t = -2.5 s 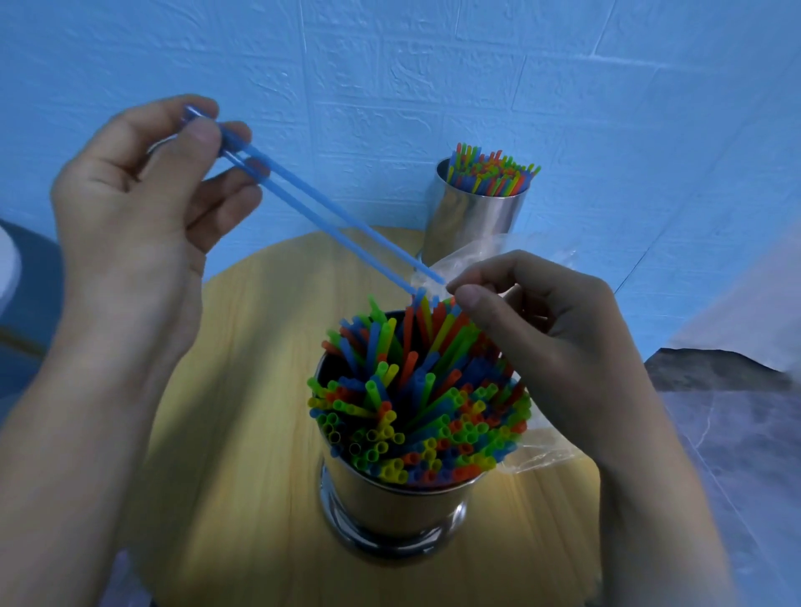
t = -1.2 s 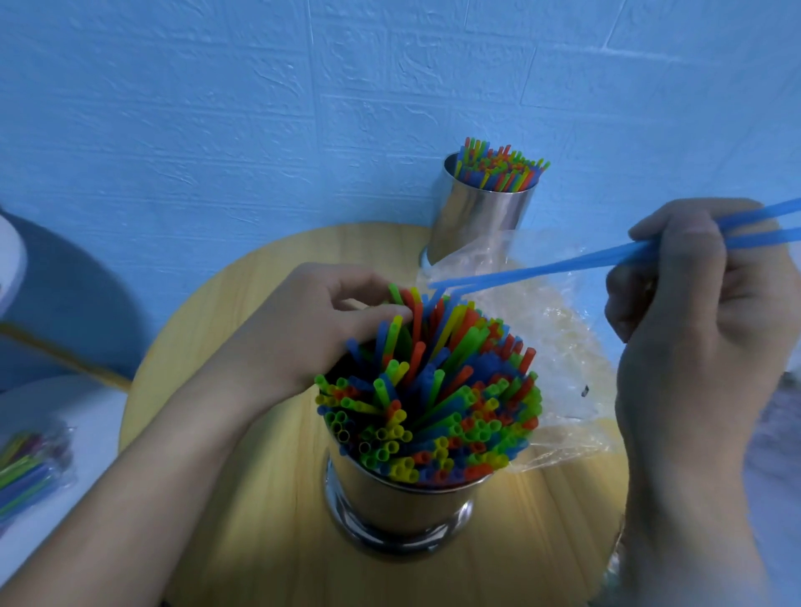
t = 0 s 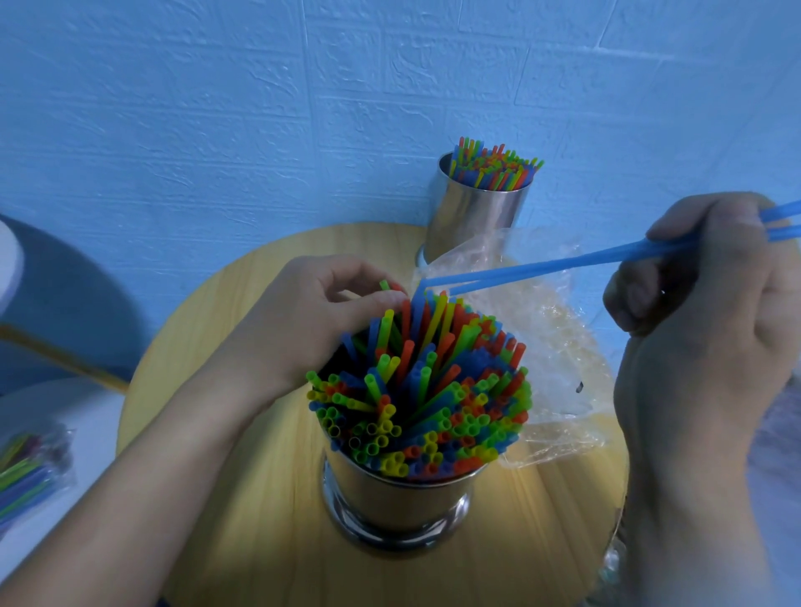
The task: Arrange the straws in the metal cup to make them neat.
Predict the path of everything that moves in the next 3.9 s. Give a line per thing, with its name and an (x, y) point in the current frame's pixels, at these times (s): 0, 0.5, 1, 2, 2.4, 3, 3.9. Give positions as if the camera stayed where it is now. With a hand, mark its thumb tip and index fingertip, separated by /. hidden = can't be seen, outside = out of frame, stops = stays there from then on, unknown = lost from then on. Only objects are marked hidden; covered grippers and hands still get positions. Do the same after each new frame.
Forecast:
pair of blue straws: hidden hidden (500, 289) (482, 305) (465, 314) hidden hidden
pair of yellow and red straws: hidden hidden hidden (416, 266) (407, 265) (341, 227) (608, 242)

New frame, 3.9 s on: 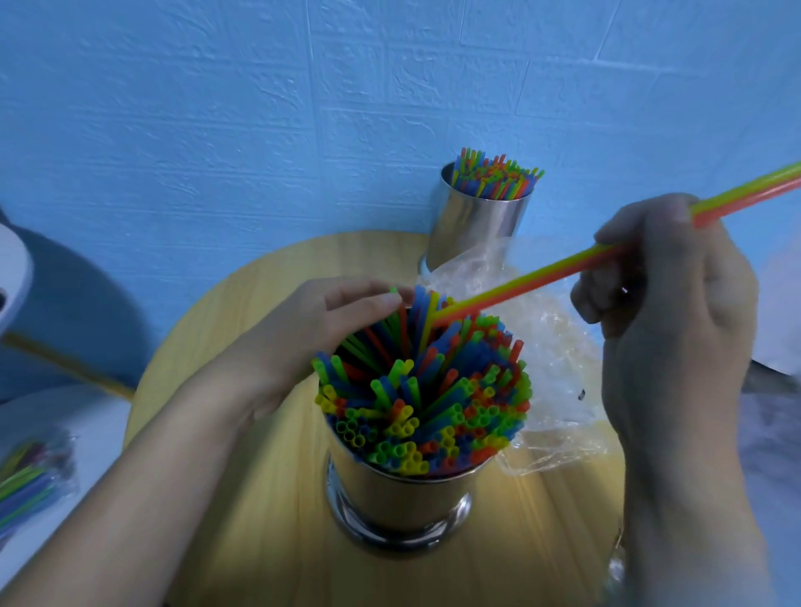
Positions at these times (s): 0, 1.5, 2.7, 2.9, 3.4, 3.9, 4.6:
pair of yellow and red straws: (607, 253) (477, 299) hidden hidden hidden hidden hidden
pair of red and green straws: hidden hidden hidden (437, 301) (439, 302) (408, 255) (378, 250)
left hand: (400, 300)/(421, 300) (398, 291)/(408, 293) (431, 310)/(439, 306) (436, 310)/(445, 306) (443, 307)/(446, 303) (383, 209)/(388, 216) (286, 196)/(280, 177)
right hand: (644, 213)/(601, 249) (479, 288)/(476, 248) (486, 298)/(443, 312) (485, 298)/(449, 310) (487, 301)/(449, 306) (493, 291)/(456, 302) (486, 294)/(461, 274)

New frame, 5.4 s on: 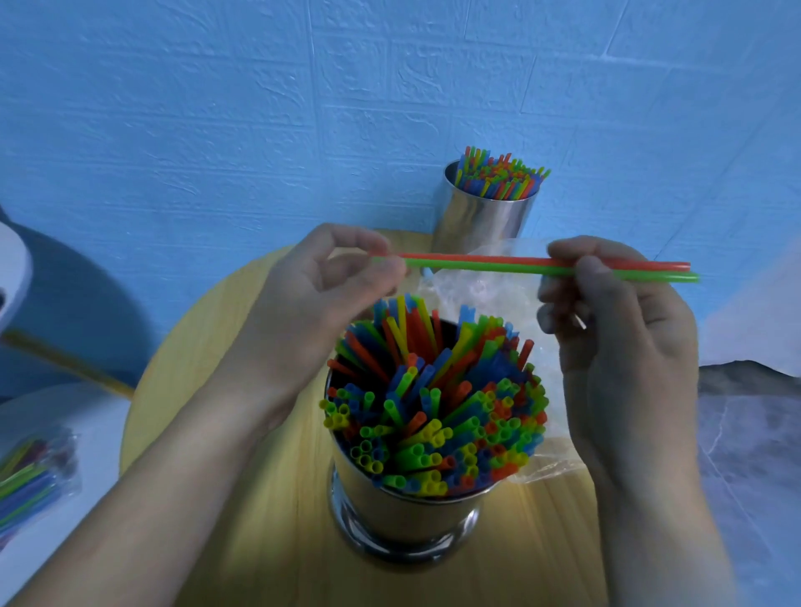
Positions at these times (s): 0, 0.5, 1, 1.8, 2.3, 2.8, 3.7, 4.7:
pair of red and green straws: (532, 265) (543, 280) (555, 294) (474, 337) hidden hidden hidden hidden
single red straw: hidden hidden hidden hidden hidden (442, 334) (371, 253) (520, 294)
large bundle of multicolored straws: (433, 400) (431, 401) (431, 402) (432, 406) (429, 409) (434, 423) (430, 429) (422, 438)
left hand: (407, 265)/(389, 255) (416, 318)/(414, 315) (415, 327)/(418, 312) (438, 349)/(431, 304) (435, 322)/(433, 312) (447, 319)/(441, 320) (317, 182)/(321, 154) (414, 322)/(431, 324)

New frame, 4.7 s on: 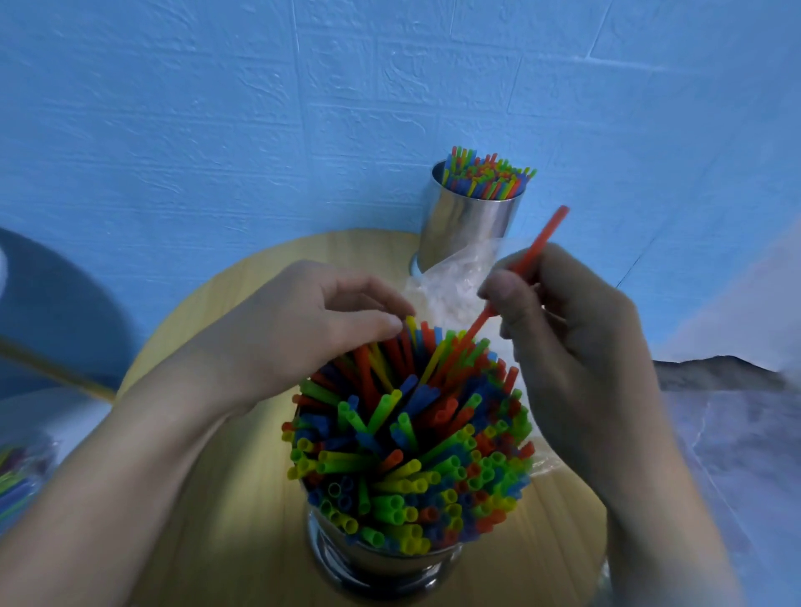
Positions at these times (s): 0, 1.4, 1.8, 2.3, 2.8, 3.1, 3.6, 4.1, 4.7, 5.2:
single yellow straw: hidden (426, 308) (367, 266) (514, 270) (570, 299) (520, 323) (459, 378) (459, 378) hidden hidden
single blue straw: hidden hidden hidden hidden hidden hidden (412, 310) (348, 262) (609, 304) (517, 323)
large bundle of multicolored straws: (408, 438) (416, 454) (416, 454) (416, 454) (413, 457) (415, 456) (413, 456) (413, 456) (411, 457) (418, 432)
left hand: (400, 322)/(417, 323) (405, 247)/(423, 238) (290, 188)/(298, 182) (360, 246)/(361, 253) (420, 349)/(434, 343) (429, 338)/(429, 343) (409, 262)/(413, 254) (239, 193)/(231, 178) (423, 359)/(446, 330) (388, 328)/(416, 316)
right hand: (493, 273)/(486, 304) (477, 331)/(465, 336) (489, 323)/(466, 308) (578, 282)/(558, 267) (607, 264)/(586, 306) (520, 292)/(513, 316) (482, 321)/(453, 320) (477, 334)/(463, 302) (672, 250)/(635, 293) (502, 299)/(515, 290)

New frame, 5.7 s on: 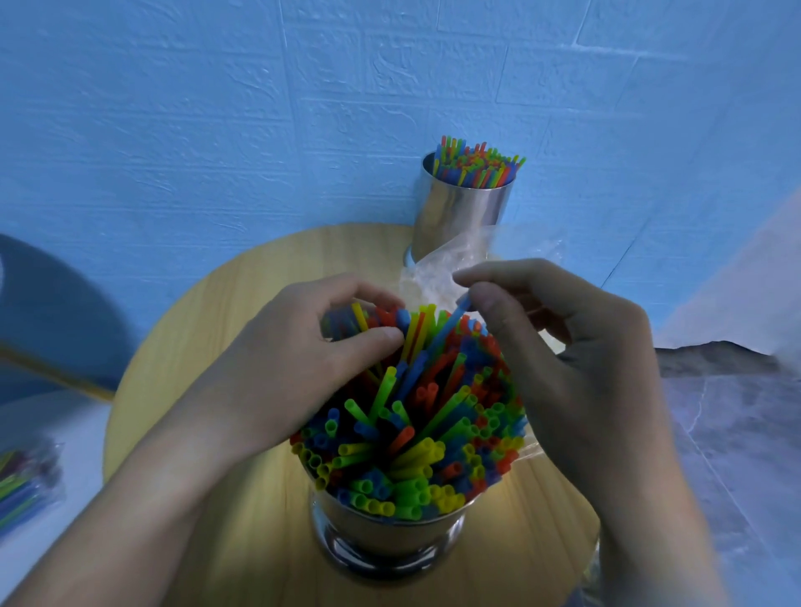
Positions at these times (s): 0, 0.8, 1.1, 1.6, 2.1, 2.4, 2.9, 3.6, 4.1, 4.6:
left hand: (407, 330)/(412, 308) (423, 320)/(417, 314) (423, 333)/(441, 302) (434, 336)/(435, 328) (446, 323)/(435, 326) (439, 315)/(440, 311) (435, 322)/(444, 318) (468, 313)/(463, 311) (466, 329)/(461, 317) (471, 333)/(462, 326)
right hand: (473, 288)/(452, 278) (470, 310)/(441, 345) (471, 313)/(431, 332) (461, 319)/(440, 331) (451, 320)/(444, 331) (434, 307)/(448, 315) (449, 312)/(444, 315) (462, 305)/(447, 285) (467, 305)/(465, 307) (461, 316)/(455, 315)

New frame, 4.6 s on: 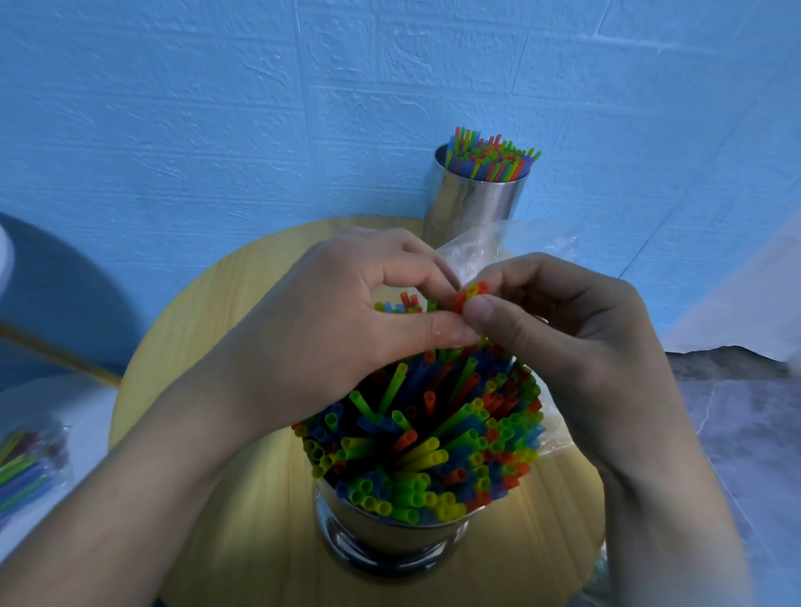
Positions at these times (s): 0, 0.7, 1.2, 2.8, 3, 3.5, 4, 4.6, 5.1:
small bunch of red and yellow straws: (469, 310) (447, 289) (427, 259) (566, 257) (510, 277) (499, 278) (498, 294) hidden hidden
left hand: (484, 329)/(474, 322) (457, 277)/(467, 271) (427, 221)/(433, 219) (410, 303)/(429, 318) (398, 291)/(412, 302) (431, 306)/(454, 299) (426, 313)/(441, 308) (439, 323)/(446, 330) (441, 322)/(442, 335)
right hand: (475, 311)/(468, 310) (469, 302)/(465, 285) (447, 306)/(426, 304) (551, 232)/(529, 279) (475, 280)/(470, 305) (482, 263)/(461, 316) (487, 269)/(475, 264) (458, 300)/(442, 338) (448, 309)/(442, 326)

